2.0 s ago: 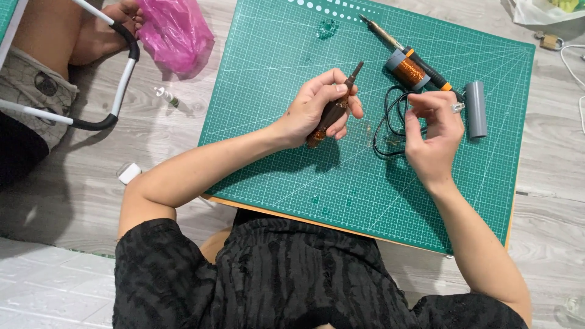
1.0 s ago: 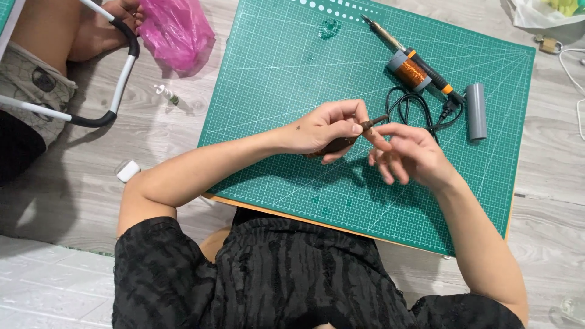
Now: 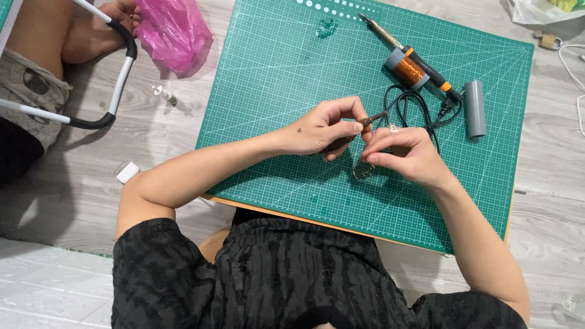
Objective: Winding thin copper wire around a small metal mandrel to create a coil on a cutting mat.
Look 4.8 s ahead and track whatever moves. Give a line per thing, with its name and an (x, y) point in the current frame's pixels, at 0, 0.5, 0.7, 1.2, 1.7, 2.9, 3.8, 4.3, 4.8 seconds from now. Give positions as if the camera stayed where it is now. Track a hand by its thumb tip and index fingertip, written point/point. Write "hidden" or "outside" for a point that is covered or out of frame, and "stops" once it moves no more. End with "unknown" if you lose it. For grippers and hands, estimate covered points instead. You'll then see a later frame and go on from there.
metal rotor mandrel with copper windings: (339, 143) (341, 141) (340, 140) (341, 121) (340, 116) (342, 123) (342, 125) (341, 126) (335, 121)
thin copper wire strand: (364, 167) (386, 163) (376, 156) (378, 133) (377, 133) (386, 128) (384, 131) (379, 131) (372, 135)
left hand: (359, 124)/(361, 130) (360, 125)/(360, 132) (359, 125)/(358, 131) (352, 109)/(356, 113) (348, 96)/(353, 102) (351, 105)/(356, 109) (351, 106)/(355, 109) (350, 106)/(354, 111) (347, 97)/(351, 105)
right hand: (368, 160)/(367, 157) (391, 155)/(389, 158) (375, 145)/(377, 147) (385, 122)/(390, 120) (384, 121)/(384, 120) (392, 115)/(389, 117) (389, 124)/(391, 122) (379, 132)/(380, 130) (378, 127)/(368, 135)

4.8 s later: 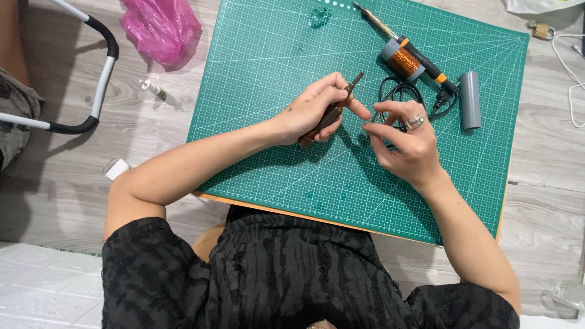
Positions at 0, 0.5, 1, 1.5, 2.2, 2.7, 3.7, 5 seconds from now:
metal rotor mandrel with copper windings: (330, 114) (293, 59) (276, 50) (270, 43) (286, 58) (334, 111) (331, 98) (315, 121)
thin copper wire strand: (368, 128) (359, 68) (391, 56) (393, 49) (406, 60) (381, 106) (355, 105) (359, 122)
left hand: (342, 89)/(347, 97) (297, 20)/(301, 33) (280, 15)/(275, 24) (275, 8)/(270, 18) (295, 30)/(285, 34) (348, 89)/(347, 97) (342, 88)/(344, 88) (362, 130)/(360, 116)
right hand: (374, 120)/(364, 128) (409, 100)/(409, 96) (443, 78)/(444, 79) (508, 63)/(512, 51) (477, 72)/(487, 62) (371, 112)/(390, 83) (360, 110)/(357, 106) (361, 118)/(360, 107)

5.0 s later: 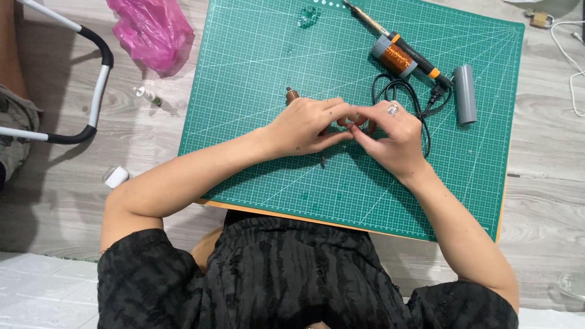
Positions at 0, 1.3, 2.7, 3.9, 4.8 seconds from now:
left hand: (354, 134)/(351, 119) (345, 119)/(352, 111) (343, 126)/(356, 108) (346, 124)/(350, 112) (346, 120)/(353, 107)
right hand: (353, 121)/(351, 111) (361, 120)/(362, 125) (354, 125)/(355, 126) (353, 115)/(352, 119) (358, 116)/(355, 119)

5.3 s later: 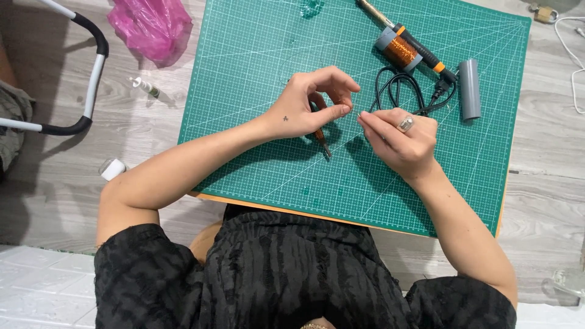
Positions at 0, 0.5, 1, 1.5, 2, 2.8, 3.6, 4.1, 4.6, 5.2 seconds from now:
left hand: (348, 106)/(357, 90) (348, 111)/(359, 97) (344, 105)/(356, 82) (342, 100)/(354, 76) (347, 107)/(363, 85) (346, 107)/(361, 82) (344, 105)/(363, 82) (347, 105)/(362, 80) stops
right hand: (370, 111)/(363, 114) (360, 111)/(358, 114) (367, 110)/(363, 109) (363, 108)/(360, 107) (359, 110)/(356, 112) (355, 110)/(354, 112) (360, 109)/(359, 113) (356, 109)/(355, 111) (362, 110)/(360, 112) (359, 106)/(357, 110)

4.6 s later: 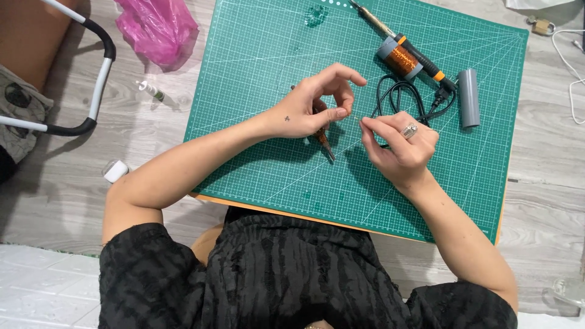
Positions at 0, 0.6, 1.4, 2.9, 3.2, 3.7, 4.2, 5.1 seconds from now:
left hand: (346, 106)/(364, 81) (348, 110)/(365, 84) (348, 108)/(366, 80) (348, 114)/(368, 90) (345, 110)/(365, 82) (345, 113)/(365, 84) (352, 110)/(371, 94) (350, 113)/(370, 93)

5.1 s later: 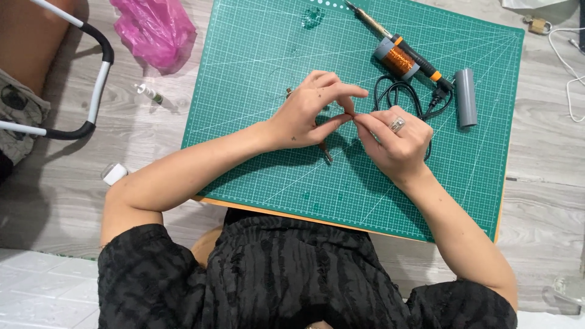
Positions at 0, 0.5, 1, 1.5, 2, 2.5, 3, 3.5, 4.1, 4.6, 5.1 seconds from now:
left hand: (348, 113)/(367, 94) (347, 112)/(367, 85) (350, 113)/(373, 95) (349, 111)/(373, 99) (347, 114)/(371, 95) (346, 107)/(367, 85) (344, 111)/(368, 87) (346, 113)/(369, 90) (346, 113)/(370, 90) (342, 112)/(369, 89) (348, 116)/(375, 103)

